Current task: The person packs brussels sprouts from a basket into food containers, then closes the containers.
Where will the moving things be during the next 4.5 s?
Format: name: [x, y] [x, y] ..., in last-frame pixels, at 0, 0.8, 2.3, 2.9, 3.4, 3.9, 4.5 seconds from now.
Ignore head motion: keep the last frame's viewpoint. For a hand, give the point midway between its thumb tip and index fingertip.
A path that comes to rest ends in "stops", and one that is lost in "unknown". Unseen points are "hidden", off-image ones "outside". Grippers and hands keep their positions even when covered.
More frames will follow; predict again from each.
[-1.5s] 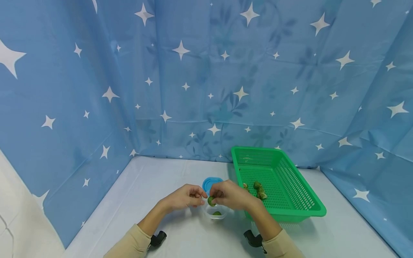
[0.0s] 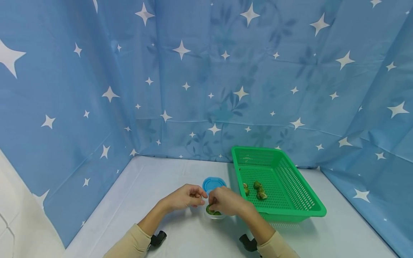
right hand: [213, 211] [214, 212] [222, 185] [233, 173] [243, 168] [249, 166] [249, 159]

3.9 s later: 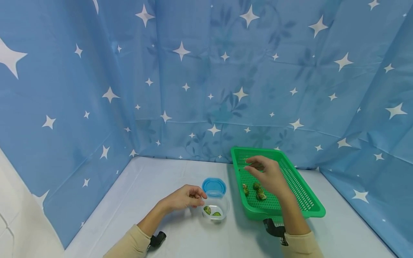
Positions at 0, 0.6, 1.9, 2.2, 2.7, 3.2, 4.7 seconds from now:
right hand: [249, 166] [249, 159] [254, 154] [254, 158] [254, 167] [255, 174] [258, 185]

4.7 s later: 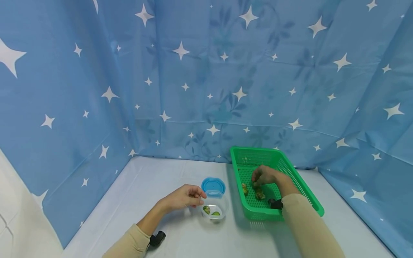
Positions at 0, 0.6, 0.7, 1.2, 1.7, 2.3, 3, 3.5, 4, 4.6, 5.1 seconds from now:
green brussels sprout: [256, 185] [255, 184] [255, 184] [255, 181] [253, 178] [251, 171] [251, 158] [251, 150] [246, 145] [237, 142] [231, 145]
right hand: [257, 184] [257, 185] [257, 184] [257, 182] [255, 179] [253, 173] [254, 157] [254, 149] [250, 144] [241, 142] [237, 146]

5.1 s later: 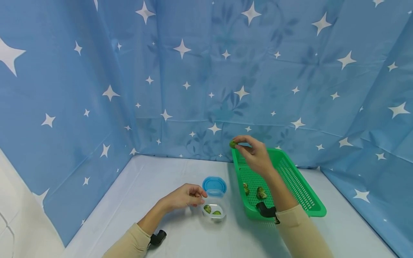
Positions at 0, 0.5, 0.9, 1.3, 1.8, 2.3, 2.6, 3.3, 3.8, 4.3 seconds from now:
green brussels sprout: [233, 144] [226, 150] [222, 156] [222, 161] [221, 164] [219, 168] [218, 171] [216, 179] [216, 184] [216, 188]
right hand: [238, 145] [231, 151] [227, 157] [227, 161] [225, 166] [224, 169] [222, 172] [219, 180] [218, 186] [218, 188]

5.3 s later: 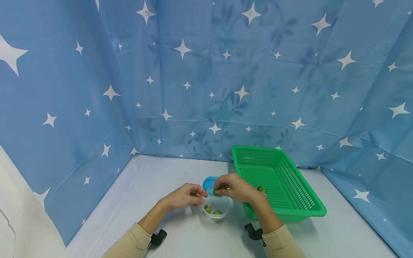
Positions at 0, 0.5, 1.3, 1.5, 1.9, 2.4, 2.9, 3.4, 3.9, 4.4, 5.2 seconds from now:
green brussels sprout: [217, 192] [219, 196] [220, 201] [221, 202] [221, 205] stops
right hand: [218, 194] [219, 197] [221, 203] [221, 204] [220, 207] [221, 207] [221, 208] [221, 207] [220, 204] [219, 197] [223, 183]

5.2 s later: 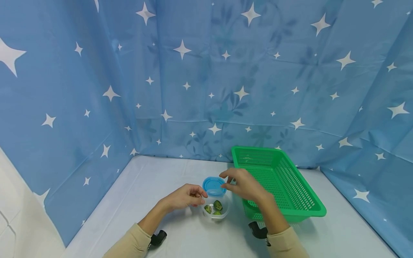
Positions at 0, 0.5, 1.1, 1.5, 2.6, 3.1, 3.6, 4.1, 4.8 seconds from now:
right hand: [223, 184] [228, 174] [229, 171] [232, 167] [245, 159] [245, 160] [248, 163] [250, 166] [249, 173]

